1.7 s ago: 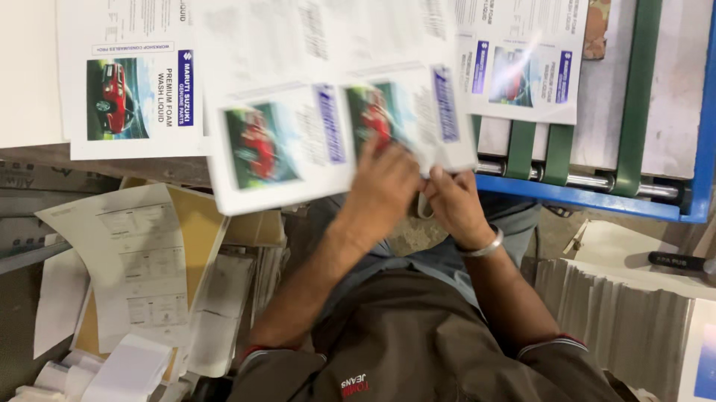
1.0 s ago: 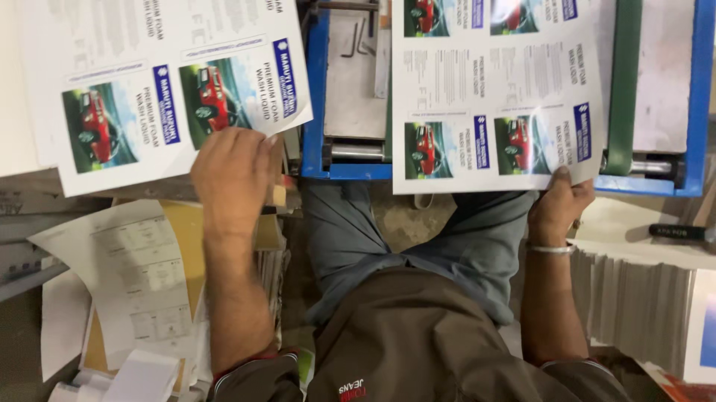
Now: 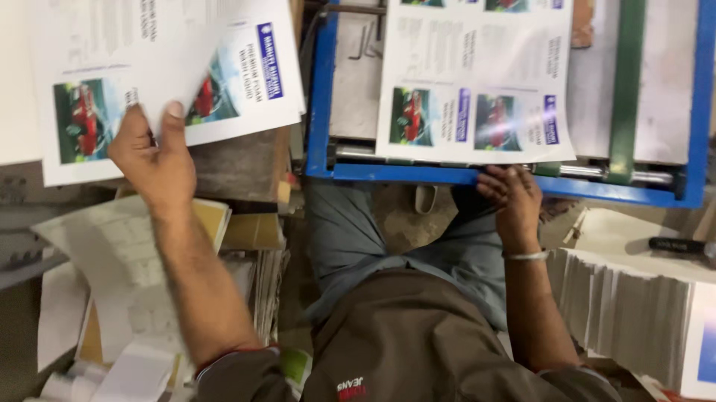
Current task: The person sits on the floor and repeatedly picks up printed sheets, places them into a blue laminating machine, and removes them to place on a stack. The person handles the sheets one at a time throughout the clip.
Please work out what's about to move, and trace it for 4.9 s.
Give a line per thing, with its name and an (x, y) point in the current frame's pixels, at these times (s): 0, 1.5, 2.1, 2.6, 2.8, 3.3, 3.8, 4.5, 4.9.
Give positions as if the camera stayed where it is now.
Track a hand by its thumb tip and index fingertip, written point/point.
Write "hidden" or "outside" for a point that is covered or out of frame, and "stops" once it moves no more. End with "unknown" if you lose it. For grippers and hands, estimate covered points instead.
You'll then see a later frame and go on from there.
printed car label sheet: (140, 61) (471, 110) (472, 69) (472, 69) (472, 69) hidden hidden hidden hidden
printed car label sheet: (248, 78) (150, 61) (146, 85) (372, 100) (451, 95) (489, 119) (472, 105) (505, 49) hidden
printed car label sheet: hidden hidden (137, 101) (137, 101) (137, 101) (146, 51) (175, 32) (312, 83) (468, 69)
left hand: (180, 111)/(178, 114) (256, 123)/(246, 117) (231, 114)/(231, 111) (354, 176)/(346, 157) (288, 119)/(271, 96) (235, 82)/(212, 88) (281, 100)/(265, 96) (379, 167)/(383, 140) (302, 113)/(284, 83)
right hand: (509, 167)/(500, 160) (522, 223)/(529, 209) (505, 163)/(496, 157) (475, 145)/(484, 123) (535, 157)/(545, 138) (554, 213)/(562, 198) (534, 199)/(537, 190) (436, 170)/(430, 139) (526, 156)/(537, 141)

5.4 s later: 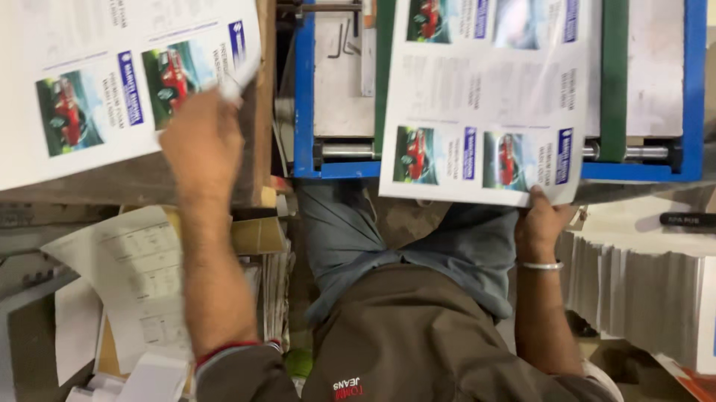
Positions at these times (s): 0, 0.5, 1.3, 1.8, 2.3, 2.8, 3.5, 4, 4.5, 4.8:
printed car label sheet: (487, 84) (466, 96) (444, 29) (444, 29) hidden hidden hidden hidden hidden hidden
printed car label sheet: (129, 56) (146, 58) (113, 112) (385, 72) (457, 97) (458, 80) (475, 31) hidden hidden hidden
printed car label sheet: hidden hidden (241, 92) (241, 92) (122, 31) (135, 32) (270, 60) (475, 53) (450, 114) (458, 82)
printed car label sheet: hidden hidden hidden hidden hidden hidden (80, 59) (134, 32) (145, 38) (142, 35)
left hand: (225, 96)/(217, 94) (263, 137)/(253, 125) (241, 143)/(232, 129) (285, 167)/(270, 132) (242, 158)/(241, 159) (244, 160)/(240, 151) (385, 189)/(381, 163) (250, 131)/(245, 128) (240, 132)/(230, 133) (260, 134)/(248, 131)
right hand: (535, 187)/(554, 172) (525, 194)/(535, 179) (450, 162)/(440, 145) (508, 132)/(512, 118) (533, 196)/(536, 187) (526, 176)/(526, 169) (415, 145)/(408, 130) (554, 133)/(560, 114) (526, 210)/(529, 194) (530, 173)/(535, 157)

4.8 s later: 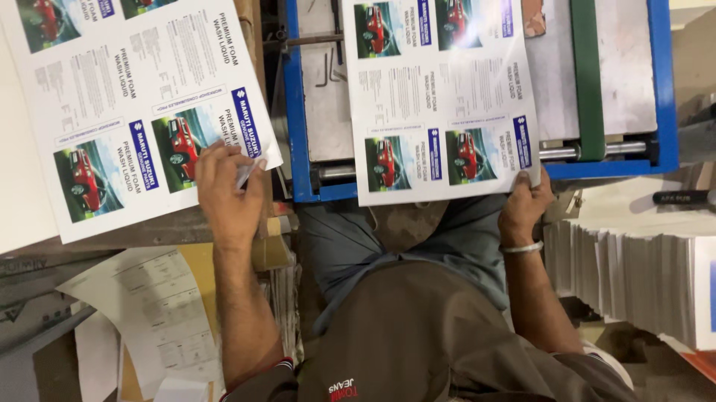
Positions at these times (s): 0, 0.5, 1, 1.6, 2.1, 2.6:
printed car label sheet: (442, 92) (420, 53) (420, 53) hidden hidden hidden
printed car label sheet: (140, 87) (179, 111) (374, 98) (447, 104) (436, 84) (424, 52)
printed car label sheet: hidden (45, 141) (45, 141) (134, 87) (133, 91) (199, 103)
left hand: (259, 164)/(247, 163) (283, 178)/(283, 162) (259, 173)/(247, 149) (225, 156)/(212, 162) (247, 165)/(235, 160) (315, 173)/(318, 161)
right hand: (521, 172)/(525, 157) (403, 183)/(392, 163) (493, 133)/(495, 117) (509, 192)/(513, 180) (502, 165)/(505, 154) (405, 182)/(393, 161)

